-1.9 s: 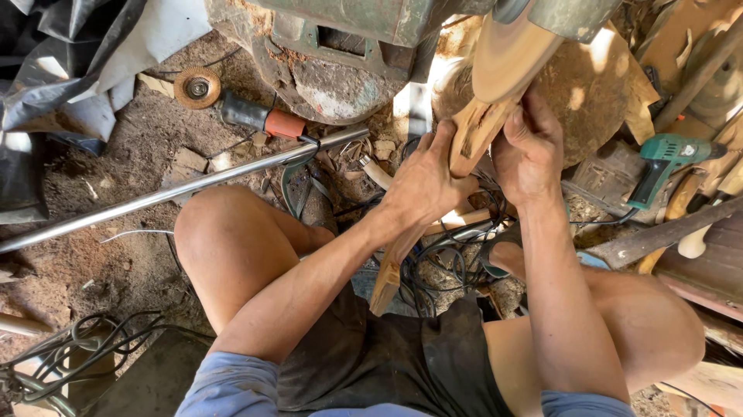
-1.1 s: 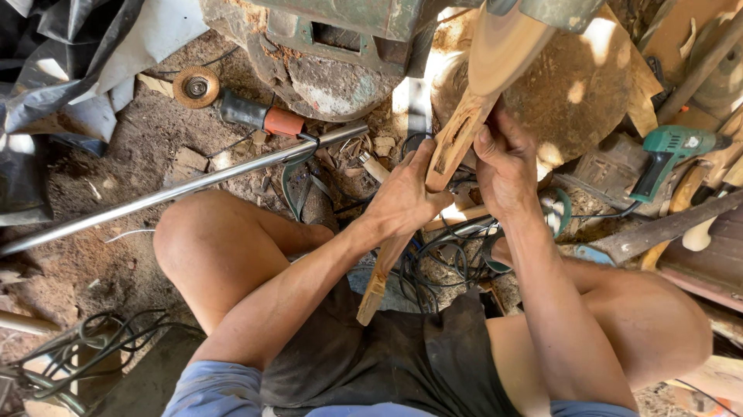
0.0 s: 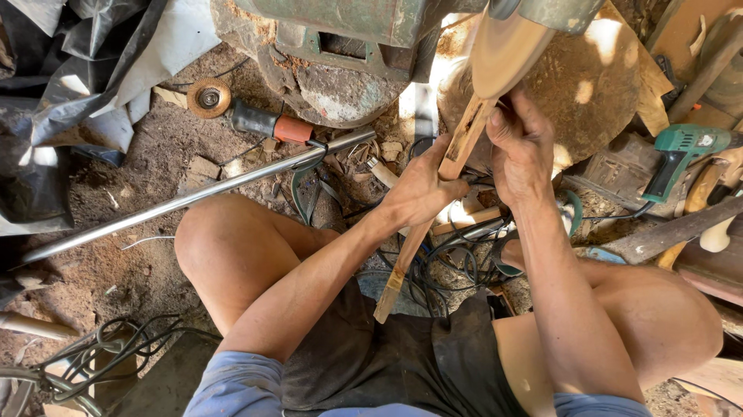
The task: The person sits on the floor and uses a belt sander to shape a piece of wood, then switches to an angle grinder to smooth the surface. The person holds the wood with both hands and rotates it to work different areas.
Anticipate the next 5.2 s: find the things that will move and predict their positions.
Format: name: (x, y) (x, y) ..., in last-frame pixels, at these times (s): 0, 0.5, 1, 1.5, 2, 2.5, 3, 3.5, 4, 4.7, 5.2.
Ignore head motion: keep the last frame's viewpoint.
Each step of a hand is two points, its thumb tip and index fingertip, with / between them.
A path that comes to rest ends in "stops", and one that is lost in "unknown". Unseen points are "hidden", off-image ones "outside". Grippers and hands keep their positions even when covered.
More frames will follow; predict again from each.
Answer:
carved wooden piece: (454, 160) (442, 171) (455, 159) (444, 168) (480, 153) (461, 161) (450, 165) (445, 174) (459, 159) (452, 164) (507, 159)
left hand: (461, 194)/(446, 132) (451, 208)/(443, 143) (465, 195)/(447, 130) (450, 206)/(439, 145) (442, 205)/(457, 135) (475, 198)/(458, 127) (455, 199)/(450, 139) (449, 212)/(438, 143) (454, 200)/(447, 137) (443, 212)/(436, 141) (466, 205)/(469, 127)
right hand: (492, 119)/(501, 76) (477, 138)/(493, 95) (495, 119)/(512, 68) (476, 136)/(501, 86) (480, 180)/(527, 112) (499, 122)/(520, 67) (483, 117)/(503, 67) (474, 149)/(505, 86) (494, 137)/(511, 74) (475, 157)/(494, 95) (510, 208)/(541, 127)

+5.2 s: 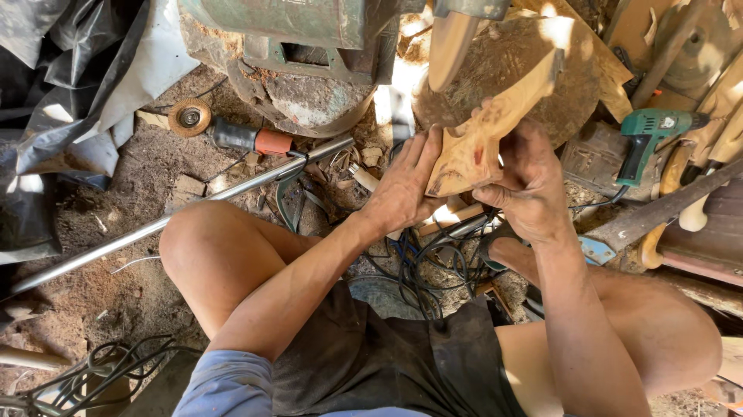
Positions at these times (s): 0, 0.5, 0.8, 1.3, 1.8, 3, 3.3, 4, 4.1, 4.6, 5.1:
carved wooden piece: (474, 151) (473, 136) (466, 159) (472, 167) (464, 170) (435, 150) (457, 166) (499, 180) (496, 181) (488, 189) (492, 212)
left hand: (442, 200)/(436, 123) (472, 207)/(427, 124) (455, 172)/(435, 132) (454, 148)/(441, 134) (446, 136)/(461, 123) (464, 170)/(420, 121) (441, 158)/(435, 140) (468, 167)/(477, 162) (473, 163)/(485, 166) (467, 163)/(478, 165) (462, 222)/(477, 201)
right hand: (478, 196)/(500, 116) (529, 140)/(524, 107) (537, 124)/(529, 99) (537, 130)/(513, 123) (517, 107)/(483, 86) (470, 94)/(467, 60) (498, 113)/(487, 95) (575, 129)/(547, 124) (569, 135)/(569, 122) (552, 181)/(575, 133) (500, 232)/(502, 198)

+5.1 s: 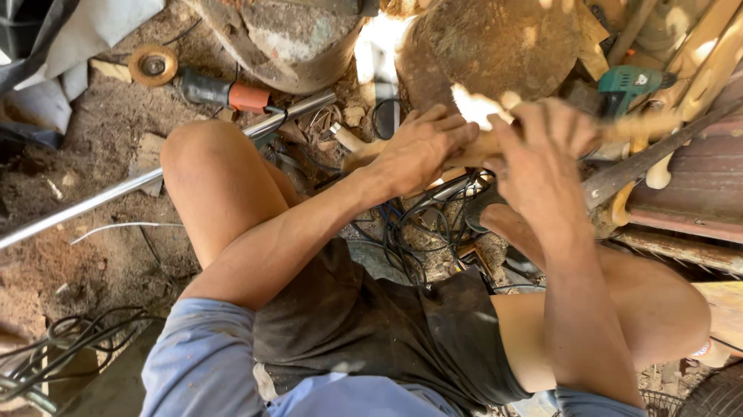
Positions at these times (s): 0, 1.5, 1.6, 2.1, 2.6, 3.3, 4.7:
carved wooden piece: (485, 146) (432, 113) (435, 111) (434, 79) (424, 67) (421, 73) (415, 73)
left hand: (454, 160)/(469, 138) (437, 149)/(439, 121) (433, 142)/(444, 129) (415, 148)/(412, 89) (416, 129)/(406, 69) (418, 136)/(399, 76) (418, 138)/(396, 80)
right hand: (493, 166)/(496, 127) (475, 55)/outside (477, 49)/outside (462, 39)/outside (446, 14)/outside (439, 18)/outside (429, 28)/outside

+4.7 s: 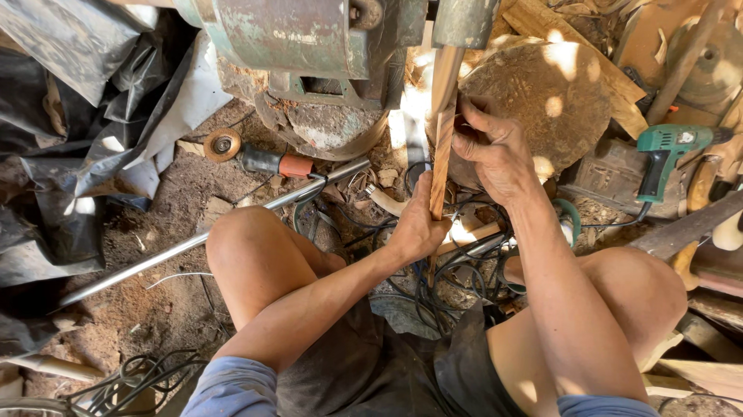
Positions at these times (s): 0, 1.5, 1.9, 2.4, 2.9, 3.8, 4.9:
carved wooden piece: (441, 168) (447, 158) (440, 172) (439, 176) (442, 171) (491, 185) (502, 193)
left hand: (446, 219)/(426, 168) (450, 193)/(427, 139) (450, 210)/(423, 154) (443, 230)/(421, 182) (450, 213)/(424, 156) (471, 201)/(478, 186) (479, 209)/(487, 186)
right hand: (451, 139)/(450, 107) (468, 91)/(464, 68) (453, 122)/(453, 97) (450, 146)/(451, 107) (455, 112)/(454, 87) (554, 111)/(530, 97) (525, 175)/(522, 166)

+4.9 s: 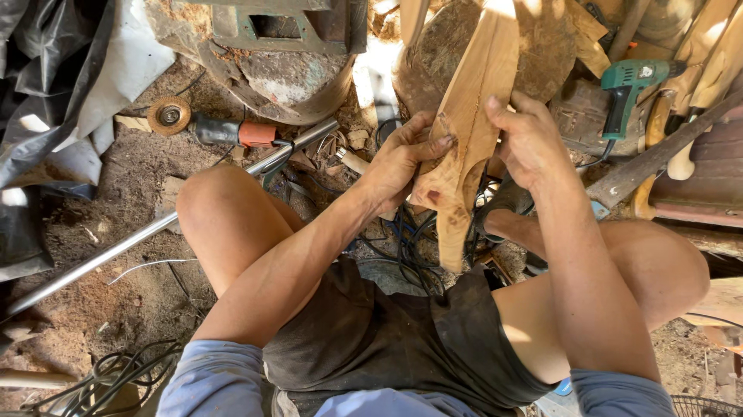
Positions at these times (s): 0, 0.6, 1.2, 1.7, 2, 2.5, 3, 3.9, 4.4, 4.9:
carved wooden piece: (470, 122) (474, 126) (471, 127) (467, 126) (467, 128) (473, 143) (453, 127) (477, 131) (475, 131) (541, 62)
left hand: (448, 139)/(454, 116) (448, 149)/(455, 133) (445, 140)/(454, 128) (441, 141)/(446, 124) (443, 139)/(450, 125) (434, 157)/(446, 149) (419, 140)/(430, 128) (439, 155)/(450, 145) (440, 138)/(453, 134) (429, 127)/(426, 140)
right hand: (493, 99)/(488, 93) (494, 96)/(482, 94) (493, 94)/(478, 92) (467, 109)/(469, 92) (467, 106)/(468, 88) (501, 102)/(518, 78) (482, 160)/(452, 146) (516, 92)/(508, 79) (461, 168)/(527, 68) (552, 55)/(612, 22)

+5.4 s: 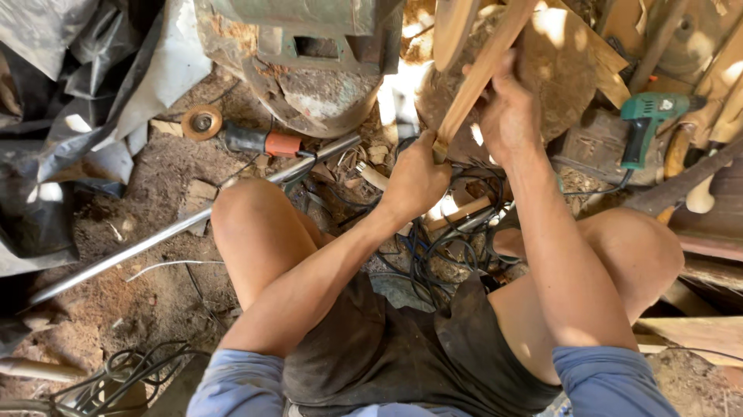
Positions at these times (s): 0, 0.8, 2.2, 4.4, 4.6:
carved wooden piece: (488, 64) (454, 25) (448, 68) (501, 105) (479, 109)
orange and black angle grinder: (245, 138) (245, 138) (245, 138) (237, 118) (223, 140)
left hand: (442, 162)/(440, 139) (458, 106)/(433, 102) (431, 202)/(413, 179) (241, 119)/(242, 133) (238, 132)/(245, 144)
right hand: (508, 58)/(507, 31) (474, 7)/outside (449, 93)/(439, 73) (497, 125)/(499, 119) (495, 122)/(494, 125)

